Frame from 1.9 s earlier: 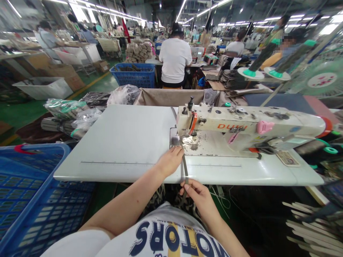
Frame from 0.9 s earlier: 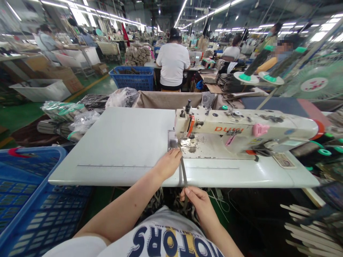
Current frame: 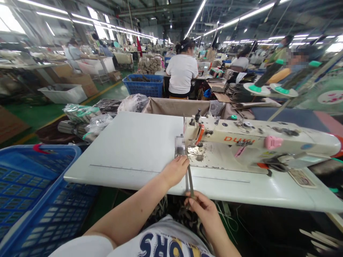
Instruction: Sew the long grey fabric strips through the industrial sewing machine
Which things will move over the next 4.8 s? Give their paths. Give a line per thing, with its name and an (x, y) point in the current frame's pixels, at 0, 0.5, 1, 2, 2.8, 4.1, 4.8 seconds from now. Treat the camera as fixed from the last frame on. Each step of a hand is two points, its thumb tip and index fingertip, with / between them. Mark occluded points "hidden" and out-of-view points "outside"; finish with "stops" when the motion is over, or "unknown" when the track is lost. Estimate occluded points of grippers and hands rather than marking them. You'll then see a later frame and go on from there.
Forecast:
right hand: (189, 198)/(186, 196) (191, 198)/(188, 203) (192, 198)/(188, 205) (189, 205)/(190, 212) (194, 199)/(189, 205) (191, 205)/(191, 212) (192, 199)/(189, 204)

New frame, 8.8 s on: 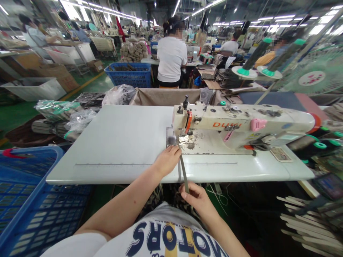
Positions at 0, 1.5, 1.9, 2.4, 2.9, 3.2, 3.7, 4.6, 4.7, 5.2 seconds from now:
right hand: (181, 191)/(183, 196) (184, 186)/(182, 192) (184, 188)/(182, 195) (180, 189)/(182, 191) (184, 185)/(180, 188) (184, 185)/(181, 191) (184, 186)/(182, 196) (183, 186)/(180, 187) (183, 186)/(180, 188) (183, 187)/(180, 192)

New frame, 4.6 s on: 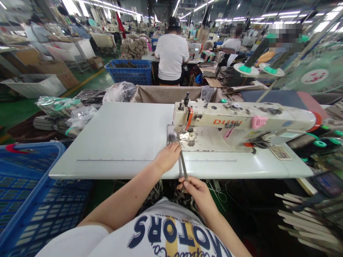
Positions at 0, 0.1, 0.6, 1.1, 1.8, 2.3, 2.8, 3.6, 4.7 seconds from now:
right hand: (183, 181)/(180, 182) (183, 181)/(180, 183) (183, 182)/(180, 187) (183, 182)/(181, 189) (181, 188)/(184, 192) (184, 182)/(181, 187) (184, 182)/(181, 189) (183, 184)/(183, 192) (185, 182)/(182, 188)

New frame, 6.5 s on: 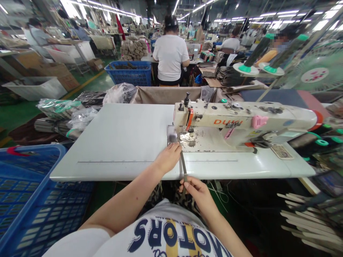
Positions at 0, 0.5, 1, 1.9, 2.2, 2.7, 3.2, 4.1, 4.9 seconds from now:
right hand: (184, 182)/(181, 183) (184, 183)/(182, 188) (184, 183)/(182, 190) (182, 184)/(181, 183) (183, 182)/(181, 186) (184, 183)/(182, 188) (184, 182)/(182, 187) (181, 183)/(181, 185) (182, 180)/(179, 192)

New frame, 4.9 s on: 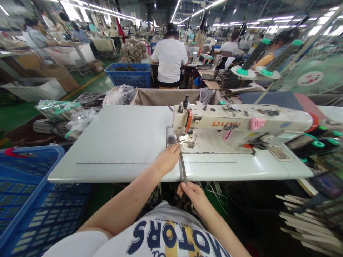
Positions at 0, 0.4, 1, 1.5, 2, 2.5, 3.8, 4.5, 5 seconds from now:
right hand: (181, 181)/(178, 194) (183, 185)/(181, 198) (181, 190)/(183, 196) (185, 186)/(182, 187) (185, 187)/(183, 190) (184, 185)/(182, 192) (185, 181)/(181, 187) (184, 184)/(182, 194) (183, 189)/(182, 197)

